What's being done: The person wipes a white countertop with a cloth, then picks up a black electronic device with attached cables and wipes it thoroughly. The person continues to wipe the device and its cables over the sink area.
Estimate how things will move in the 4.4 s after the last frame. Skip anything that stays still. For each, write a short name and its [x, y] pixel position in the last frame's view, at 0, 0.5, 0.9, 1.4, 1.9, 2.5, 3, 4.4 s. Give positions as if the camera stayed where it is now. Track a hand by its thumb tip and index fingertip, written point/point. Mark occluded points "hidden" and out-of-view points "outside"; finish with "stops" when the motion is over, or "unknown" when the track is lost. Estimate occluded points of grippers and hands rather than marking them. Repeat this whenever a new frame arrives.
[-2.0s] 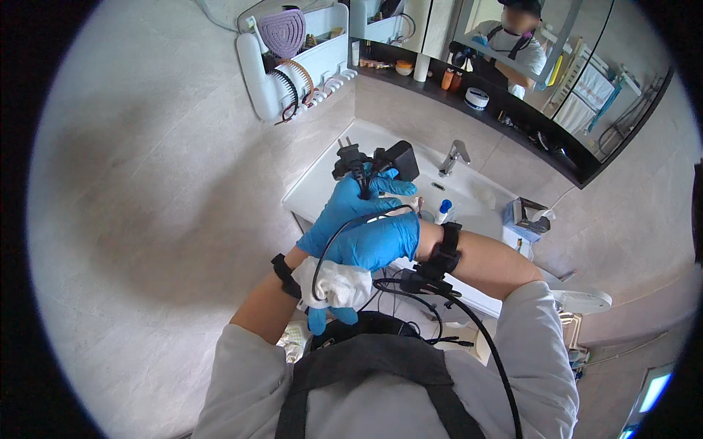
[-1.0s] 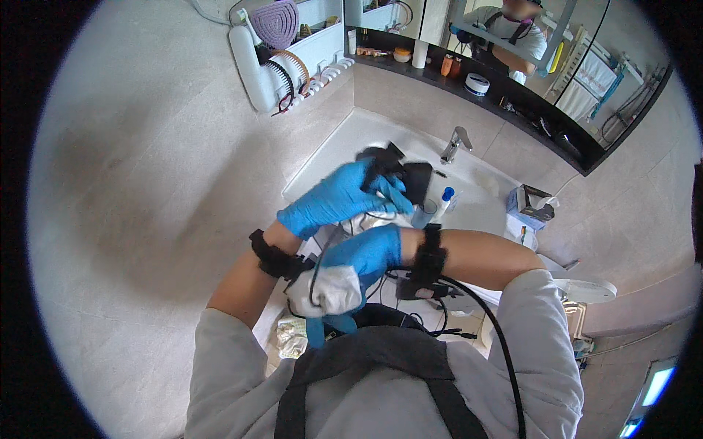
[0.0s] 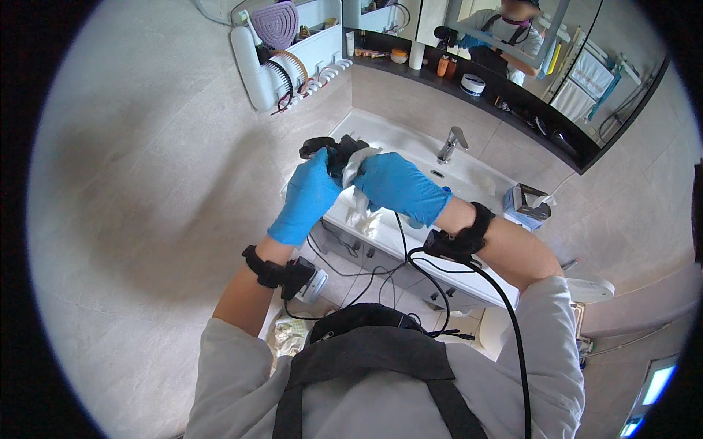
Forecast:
bunch of black power adapters and plugs with cables: [338, 154] [333, 141] [292, 124] [320, 126] [349, 145] [306, 116] [315, 113] [323, 119]
white wiping cloth: [357, 168] [375, 183] [451, 188] [412, 181] [383, 176] [371, 202] [397, 160] [410, 156]
left hand: [347, 174]/[335, 156] [343, 158]/[328, 147] [315, 133]/[304, 131] [342, 144]/[340, 131] [358, 161]/[350, 143] [324, 119]/[317, 118] [333, 119]/[330, 110] [321, 103]/[336, 108]
right hand: [353, 189]/[353, 180] [376, 171]/[373, 164] [446, 177]/[435, 175] [411, 162]/[412, 160] [377, 157]/[377, 154] [374, 194]/[363, 186] [405, 152]/[401, 150] [408, 155]/[388, 144]

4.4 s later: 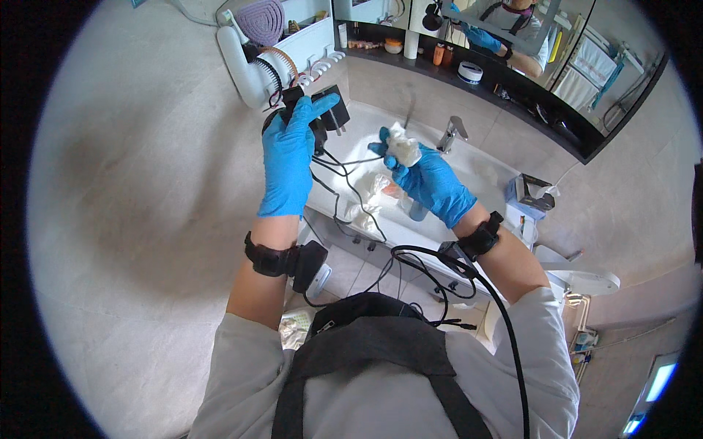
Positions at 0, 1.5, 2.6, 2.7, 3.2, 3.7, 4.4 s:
bunch of black power adapters and plugs with cables: [310, 113] [306, 103] [324, 100] [325, 98] [289, 71] [309, 61] [281, 44]
white wiping cloth: [402, 147] [419, 198] [354, 178] [363, 186] [452, 155] [370, 173] [402, 212]
left hand: [306, 97]/[323, 102] [298, 91]/[314, 93] [327, 93]/[347, 104] [325, 88]/[345, 102] [282, 63]/[301, 74] [310, 49]/[333, 58] [277, 35]/[290, 44]
right hand: [399, 146]/[380, 136] [431, 196]/[422, 197] [350, 175]/[353, 167] [368, 187]/[373, 180] [462, 156]/[455, 155] [371, 179]/[376, 165] [406, 213]/[404, 209]

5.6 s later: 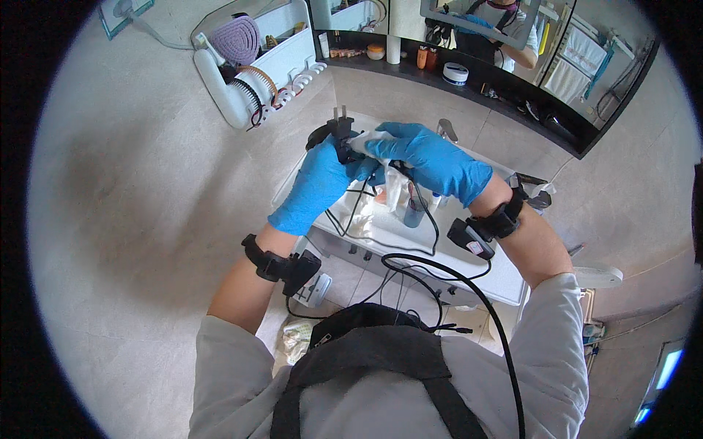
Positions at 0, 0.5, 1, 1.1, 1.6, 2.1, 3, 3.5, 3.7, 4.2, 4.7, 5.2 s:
bunch of black power adapters and plugs with cables: [341, 140] [338, 146] [336, 147] [334, 149] [285, 144] [306, 157] [270, 131] [295, 143] [293, 153] [274, 147] [280, 149] [291, 170]
white wiping cloth: [376, 150] [398, 145] [380, 160] [383, 174] [431, 169] [363, 182] [378, 193] [364, 185] [354, 184] [370, 191] [349, 225] [368, 186]
left hand: [365, 162]/[363, 138] [354, 153]/[357, 150] [345, 151]/[346, 148] [341, 150]/[340, 147] [292, 137]/[284, 133] [329, 162]/[327, 142] [271, 121]/[273, 118] [294, 137]/[302, 126] [319, 157]/[326, 139] [274, 137]/[287, 135] [279, 137]/[294, 137] [313, 173]/[327, 167]
right hand: [379, 153]/[369, 147] [413, 144]/[402, 124] [375, 143]/[378, 142] [376, 155]/[378, 153] [423, 151]/[419, 148] [345, 162]/[346, 159] [385, 177]/[385, 173] [355, 164]/[352, 158] [340, 161]/[337, 157] [360, 172]/[363, 168] [356, 215]/[360, 208] [393, 169]/[387, 163]

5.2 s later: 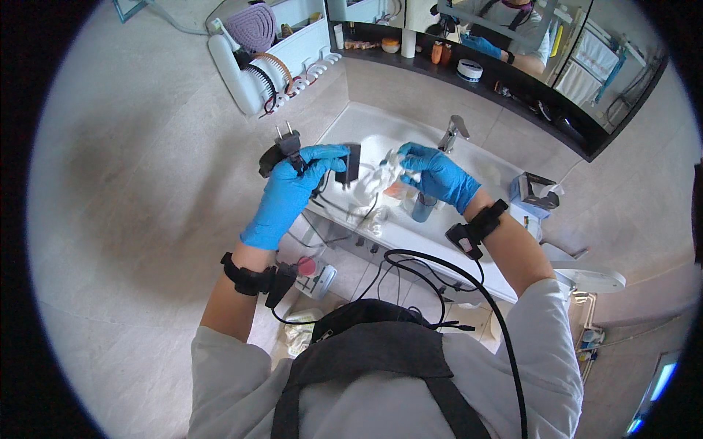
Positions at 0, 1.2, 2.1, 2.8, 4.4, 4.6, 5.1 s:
bunch of black power adapters and plugs with cables: [305, 157] [297, 186] [299, 181] [294, 177] [284, 167] [289, 167] [290, 174]
white wiping cloth: [380, 177] [347, 201] [333, 178] [307, 164] [306, 152] [311, 156] [298, 165]
left hand: [327, 161]/[341, 156] [294, 191]/[302, 191] [298, 182]/[300, 185] [293, 182]/[292, 188] [282, 165]/[285, 167] [289, 167]/[288, 167] [294, 170]/[295, 167]
right hand: [406, 161]/[400, 155] [336, 191]/[328, 191] [328, 164]/[328, 155] [312, 170]/[309, 141] [306, 165]/[302, 158] [311, 160]/[306, 159] [301, 168]/[299, 167]

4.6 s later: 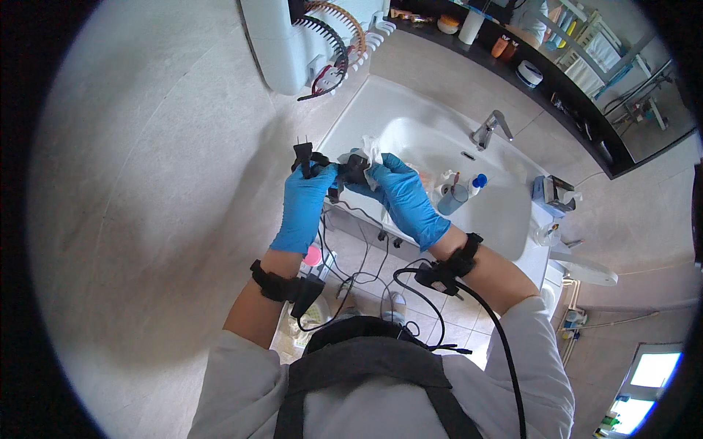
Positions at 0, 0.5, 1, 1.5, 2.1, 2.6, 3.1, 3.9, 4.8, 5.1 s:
bunch of black power adapters and plugs with cables: [332, 168] [332, 176] [333, 175] [334, 166] [344, 164] [349, 158] [357, 163] [349, 166] [374, 202] [369, 199]
white wiping cloth: [369, 157] [352, 169] [360, 168] [386, 149] [380, 141] [386, 143] [395, 150] [395, 158] [405, 202] [409, 196]
left hand: [333, 169]/[330, 167] [340, 172]/[337, 167] [334, 173]/[334, 165] [332, 162]/[332, 158] [344, 164]/[338, 162] [370, 168]/[362, 163] [372, 177]/[362, 165] [367, 177]/[355, 163] [378, 225]/[379, 200] [375, 219]/[376, 195]
right hand: [371, 165]/[359, 160] [361, 177]/[350, 171] [371, 176]/[356, 155] [388, 145]/[372, 146] [377, 147]/[373, 142] [388, 140]/[377, 139] [391, 150]/[381, 153] [394, 154]/[376, 139] [406, 215]/[388, 197] [408, 199]/[391, 180]

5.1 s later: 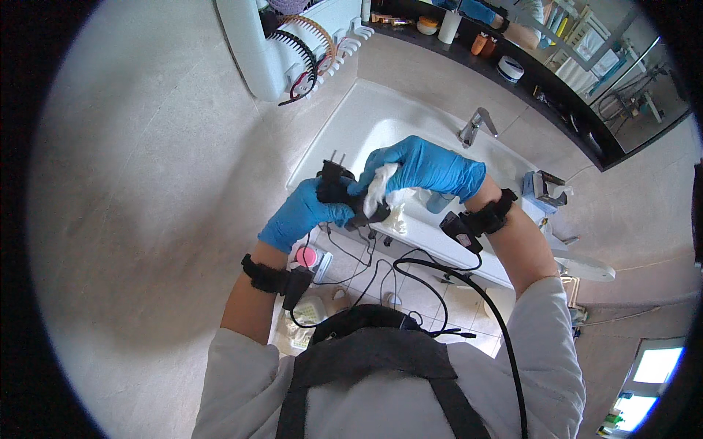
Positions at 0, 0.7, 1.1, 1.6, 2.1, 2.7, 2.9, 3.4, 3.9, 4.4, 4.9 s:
bunch of black power adapters and plugs with cables: [346, 193] [352, 197] [368, 182] [375, 181] [386, 197] [367, 207] [359, 208] [352, 205] [354, 205] [364, 205] [343, 199]
white wiping cloth: [379, 189] [397, 193] [424, 189] [462, 185] [420, 181] [377, 177] [365, 187] [368, 147] [348, 184] [360, 177] [373, 187]
left hand: [351, 212]/[353, 190] [356, 216]/[354, 185] [371, 199]/[364, 174] [388, 197]/[376, 182] [395, 213]/[386, 190] [373, 224]/[364, 202] [364, 221]/[357, 208] [357, 218]/[353, 202] [358, 220]/[356, 203] [367, 221]/[363, 207] [353, 215]/[340, 204]
right hand: [377, 190]/[364, 174] [397, 208]/[376, 187] [418, 186]/[395, 171] [451, 164]/[431, 137] [396, 180]/[372, 169] [369, 175]/[365, 170] [360, 187]/[339, 174] [361, 146]/[345, 144] [353, 187]/[348, 176] [357, 176]/[352, 172] [359, 219]/[353, 194]

